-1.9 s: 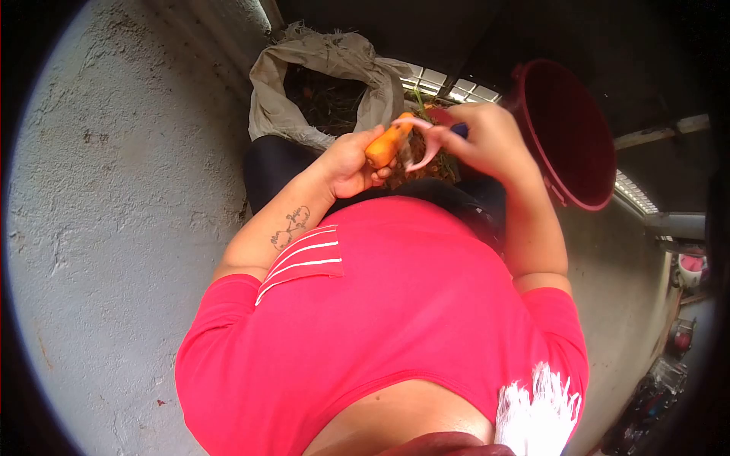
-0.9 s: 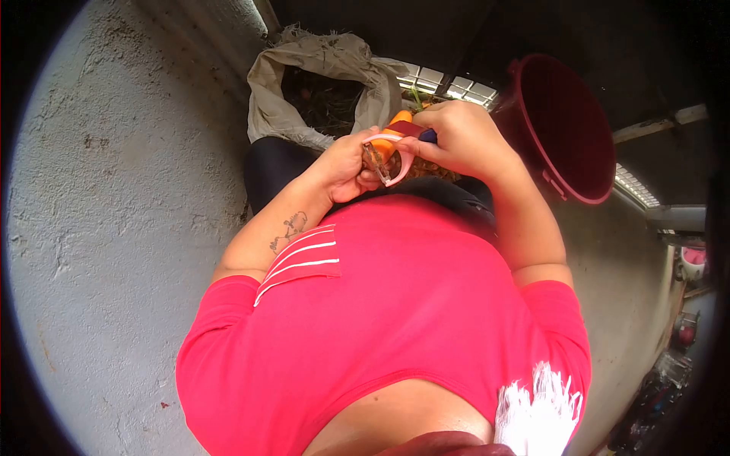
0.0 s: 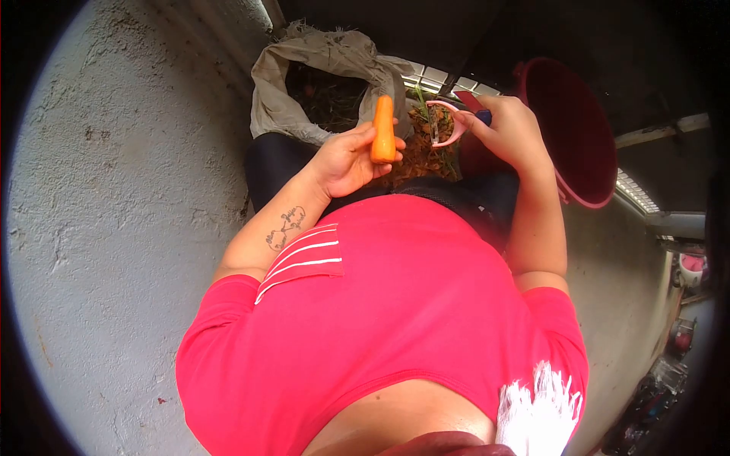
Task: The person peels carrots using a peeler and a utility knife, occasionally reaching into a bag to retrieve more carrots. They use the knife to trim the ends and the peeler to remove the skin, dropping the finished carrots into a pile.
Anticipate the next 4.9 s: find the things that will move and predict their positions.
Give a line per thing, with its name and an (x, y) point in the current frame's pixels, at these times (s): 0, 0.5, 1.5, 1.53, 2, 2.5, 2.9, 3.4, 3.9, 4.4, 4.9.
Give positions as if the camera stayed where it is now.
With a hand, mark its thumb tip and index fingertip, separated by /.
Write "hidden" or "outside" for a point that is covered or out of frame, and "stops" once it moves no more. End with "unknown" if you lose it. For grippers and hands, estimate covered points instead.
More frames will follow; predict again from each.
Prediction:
peeled orange carrot: (383, 131) (394, 137) (372, 130) (372, 130) (380, 150) (397, 135) (391, 128) (400, 133) (411, 136) (381, 111) (393, 121)
pink Y-shaped peeler: (459, 123) (411, 155) (437, 142) (432, 145) (450, 106) (382, 117) (372, 108) (382, 116) (393, 123) (377, 94) (368, 99)
blue utility knife: (482, 115) (431, 138) (460, 127) (455, 128) (467, 96) (433, 139) (433, 139) (440, 159) (443, 165) (428, 143) (415, 141)
left hand: (373, 118)/(396, 121) (379, 130)/(400, 138) (360, 111)/(385, 127) (360, 112)/(386, 128) (371, 127)/(391, 156) (396, 129)/(413, 128) (397, 142)/(386, 120) (392, 139)/(394, 117) (397, 135)/(411, 109) (395, 107)/(394, 95) (388, 136)/(381, 109)
right hand: (459, 115)/(475, 109) (408, 148)/(424, 131) (435, 137)/(449, 123) (430, 139)/(444, 125) (451, 99)/(464, 90) (417, 136)/(416, 130) (418, 143)/(420, 115) (430, 130)/(405, 119) (434, 120)/(407, 118) (404, 144)/(410, 118) (410, 148)/(415, 113)

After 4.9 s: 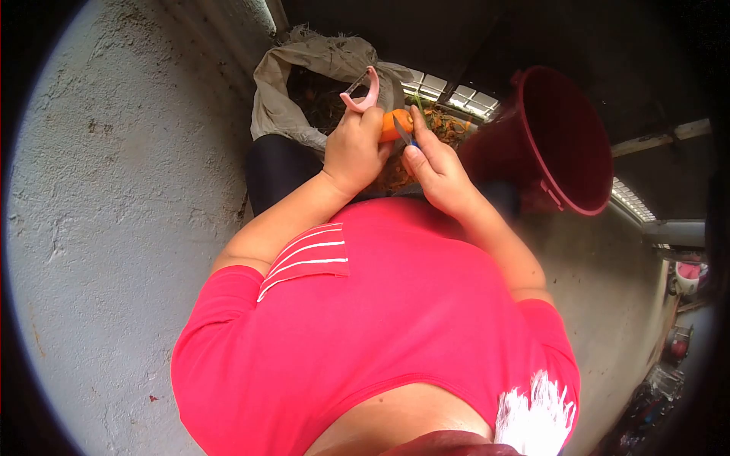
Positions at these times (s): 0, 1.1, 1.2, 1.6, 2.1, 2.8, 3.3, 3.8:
peeled orange carrot: (391, 125) (402, 119) (405, 122) (420, 134) hidden hidden hidden hidden
pink Y-shaped peeler: (367, 104) (382, 93) (385, 95) (391, 105) (419, 119) (505, 102) stops
blue utility knife: (412, 145) (434, 168) (439, 165) (452, 138) (451, 137) (524, 125) (517, 120) (522, 126)
left hand: (386, 140)/(380, 113) (394, 125)/(396, 108) (394, 125)/(394, 110) (415, 142)/(409, 113) (413, 115)/(433, 108) (333, 91)/(331, 88) (338, 87)/(339, 76) (334, 84)/(332, 73)
right hand: (407, 152)/(412, 118) (432, 126)/(415, 125) (440, 121)/(418, 123) (424, 138)/(432, 121) (440, 133)/(449, 102) (512, 116)/(508, 111) (507, 113)/(502, 107) (509, 118)/(505, 112)

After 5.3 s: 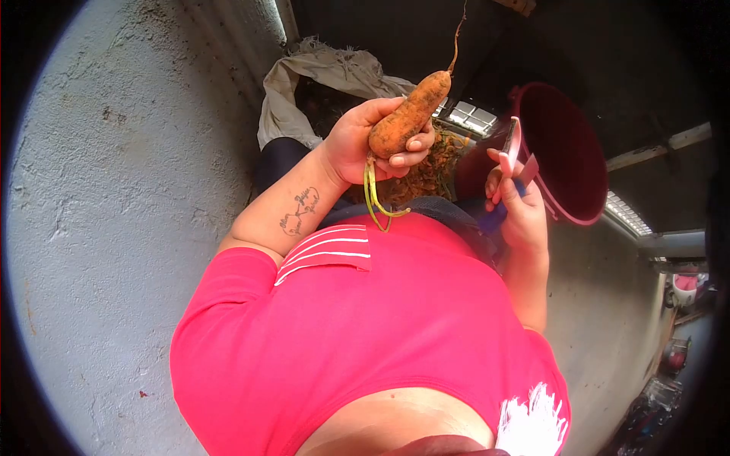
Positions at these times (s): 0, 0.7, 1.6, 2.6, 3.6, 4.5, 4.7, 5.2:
unpeeled dirty carrot: (408, 116) (410, 117) (381, 110) (379, 98) (415, 126) (411, 117) (395, 113) (416, 136)
pink Y-shaped peeler: (510, 154) (474, 150) (393, 90) (392, 91) (408, 109) (428, 118) (467, 109) (429, 157)
blue utility knife: (510, 196) (494, 161) (465, 176) (438, 179) (448, 145) (445, 148) (482, 144) (458, 149)
left hand: (401, 97)/(421, 126) (396, 108)/(415, 116) (402, 114)/(396, 91) (394, 99)/(392, 90) (402, 138)/(407, 115) (420, 119)/(427, 112) (394, 107)/(410, 111) (404, 121)/(421, 139)
right hand: (505, 177)/(491, 154) (479, 158)/(473, 142) (458, 137)/(443, 132) (433, 149)/(418, 142) (439, 139)/(432, 117) (427, 136)/(424, 119) (471, 120)/(464, 113) (436, 149)/(454, 150)

